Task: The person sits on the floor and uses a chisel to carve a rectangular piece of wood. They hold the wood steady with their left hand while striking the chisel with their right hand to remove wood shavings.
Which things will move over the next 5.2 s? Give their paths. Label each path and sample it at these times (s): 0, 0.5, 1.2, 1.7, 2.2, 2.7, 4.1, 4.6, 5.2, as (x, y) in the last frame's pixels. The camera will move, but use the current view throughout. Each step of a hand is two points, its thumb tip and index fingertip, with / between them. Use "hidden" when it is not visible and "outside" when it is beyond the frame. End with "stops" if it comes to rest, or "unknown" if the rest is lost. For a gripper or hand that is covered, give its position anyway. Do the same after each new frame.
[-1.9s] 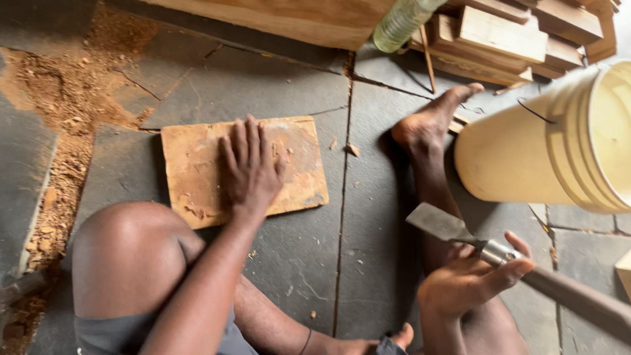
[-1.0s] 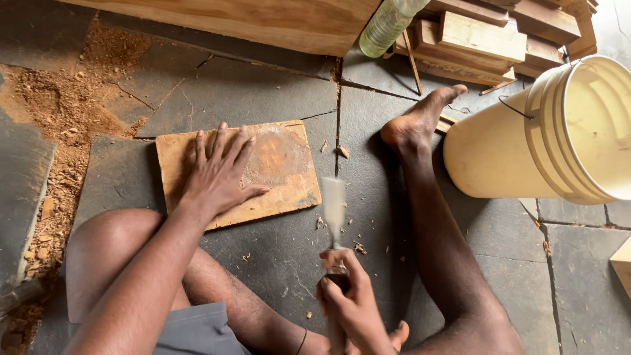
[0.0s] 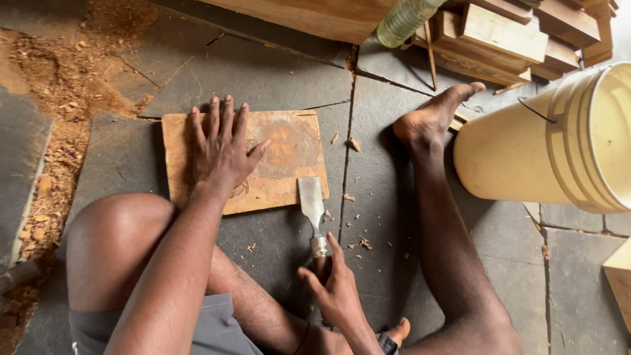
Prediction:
left hand: (267, 143)/(243, 102) (267, 143)/(244, 102) (266, 143)/(244, 104) (266, 145)/(242, 106) (265, 141)/(241, 103) (267, 140)/(245, 102) (266, 137)/(242, 101) (264, 138)/(242, 101) (257, 134)/(241, 102)
right hand: (305, 269)/(331, 231) (311, 270)/(326, 235) (313, 269)/(326, 234) (311, 264)/(325, 228) (313, 265)/(325, 230) (313, 262)/(325, 227) (311, 254)/(325, 217) (308, 266)/(321, 229) (305, 259)/(318, 224)

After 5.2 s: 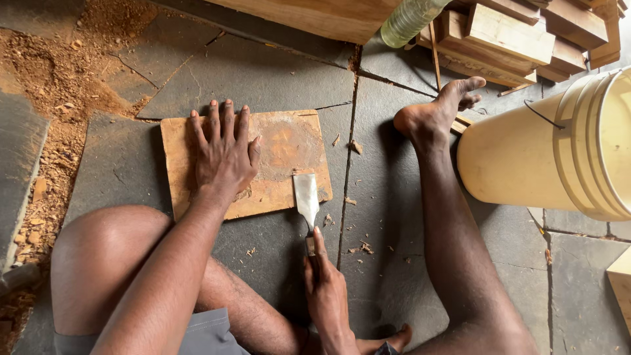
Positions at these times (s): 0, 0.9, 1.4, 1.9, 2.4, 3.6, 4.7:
left hand: (258, 137)/(242, 105) (255, 138)/(240, 106) (258, 137)/(240, 105) (257, 137)/(240, 105) (257, 134)/(240, 102) (257, 138)/(238, 106) (268, 122)/(256, 103)
right hand: (306, 264)/(320, 229) (300, 250)/(317, 216) (317, 266)/(330, 229) (314, 257)/(325, 221) (311, 250)/(322, 215) (310, 251)/(320, 217) (311, 260)/(323, 224)

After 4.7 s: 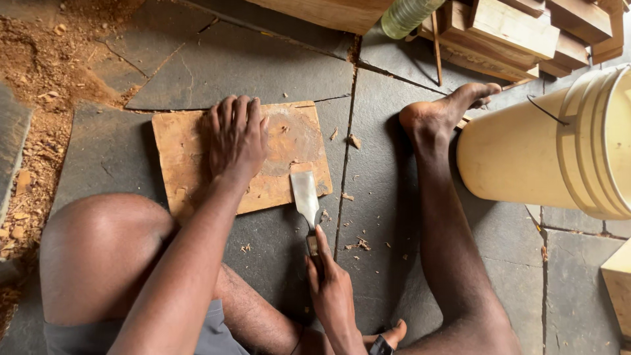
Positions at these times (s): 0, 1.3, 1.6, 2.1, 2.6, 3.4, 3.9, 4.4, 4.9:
left hand: (266, 122)/(253, 101) (265, 124)/(251, 101) (264, 123)/(250, 102) (263, 125)/(249, 104) (266, 120)/(253, 99) (265, 122)/(252, 100) (264, 123)/(251, 102) (260, 126)/(252, 100) (251, 130)/(249, 102)

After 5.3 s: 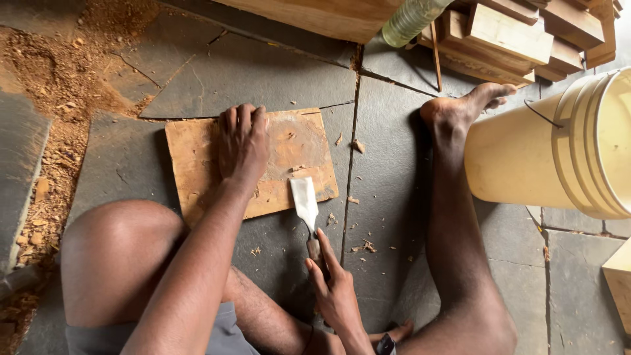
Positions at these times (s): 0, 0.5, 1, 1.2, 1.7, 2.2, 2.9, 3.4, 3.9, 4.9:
rectangular wooden board: (251, 165) (251, 165) (248, 167) (248, 166) (253, 168) (250, 166) (280, 127) (297, 144) (296, 146) (329, 111)
wide chisel with wooden handle: (314, 248) (312, 251) (310, 250) (309, 256) (307, 257) (309, 256) (419, 266) (395, 270) (355, 236) (366, 202)
left hand: (261, 130)/(257, 107) (257, 136)/(254, 112) (253, 129)/(248, 104) (255, 132)/(254, 104) (268, 130)/(263, 101) (254, 230)/(279, 161) (273, 142)/(283, 111) (298, 157)/(309, 142) (276, 202)/(300, 128) (321, 169)/(331, 102)
right hand: (309, 264)/(322, 231) (308, 270)/(321, 236) (304, 263)/(318, 227) (302, 269)/(317, 233) (297, 270)/(316, 234) (301, 271)/(320, 238) (402, 293)/(436, 248) (379, 297)/(407, 254) (344, 261)/(369, 227) (361, 219)/(378, 192)

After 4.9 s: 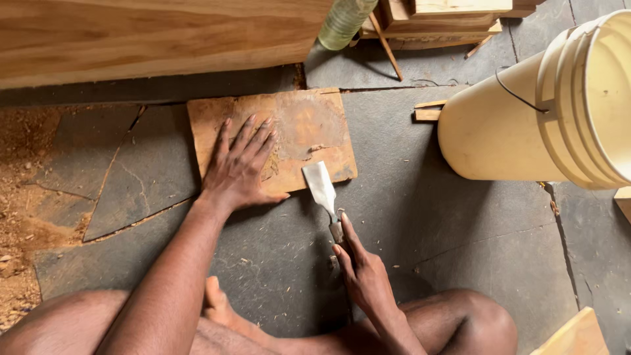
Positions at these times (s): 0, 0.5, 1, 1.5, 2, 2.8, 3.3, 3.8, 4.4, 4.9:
rectangular wooden board: (272, 144) (267, 137) (269, 141) (268, 143) (268, 139) (266, 123) (269, 141) (263, 140) (261, 144) (267, 125)
wide chisel with wooden handle: (336, 230) (325, 229) (325, 220) (318, 226) (319, 232) (306, 214) (312, 222) (322, 238) (313, 245) (310, 221)
left hand: (283, 205)/(271, 133) (279, 199)/(269, 127) (279, 202)/(266, 131) (278, 204)/(265, 127) (278, 202)/(267, 128) (274, 186)/(265, 112) (277, 197)/(267, 124) (273, 202)/(260, 129) (270, 205)/(256, 129) (277, 190)/(261, 105)
right hand: (335, 250)/(346, 215) (321, 246)/(335, 211) (320, 234)/(335, 205) (308, 248)/(333, 207) (317, 270)/(330, 232) (301, 252)/(318, 217) (310, 253)/(321, 213) (323, 267)/(330, 228) (312, 274)/(324, 230) (307, 254)/(324, 216)

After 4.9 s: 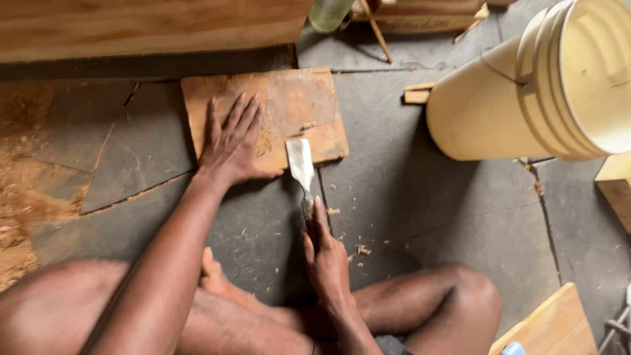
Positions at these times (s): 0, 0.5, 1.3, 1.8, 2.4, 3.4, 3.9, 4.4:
rectangular wooden board: (264, 121) (262, 122) (263, 138) (263, 145) (264, 219) (265, 222) (264, 217) (263, 215)
wide chisel with wooden handle: (309, 209) (304, 201) (364, 212) (366, 209) (411, 258) (375, 211) (413, 193) (399, 184)
left hand: (277, 182)/(258, 102) (276, 180)/(256, 103) (293, 162)/(291, 128) (299, 152)/(289, 140) (295, 221)/(286, 207) (294, 174)/(289, 180) (297, 174)/(278, 137) (297, 173)/(277, 137)
right hand: (308, 240)/(322, 204) (301, 230)/(317, 188) (360, 240)/(377, 203) (362, 239)/(377, 206) (450, 285)/(441, 292) (388, 220)/(384, 203) (405, 183)/(404, 188) (395, 174)/(392, 181)

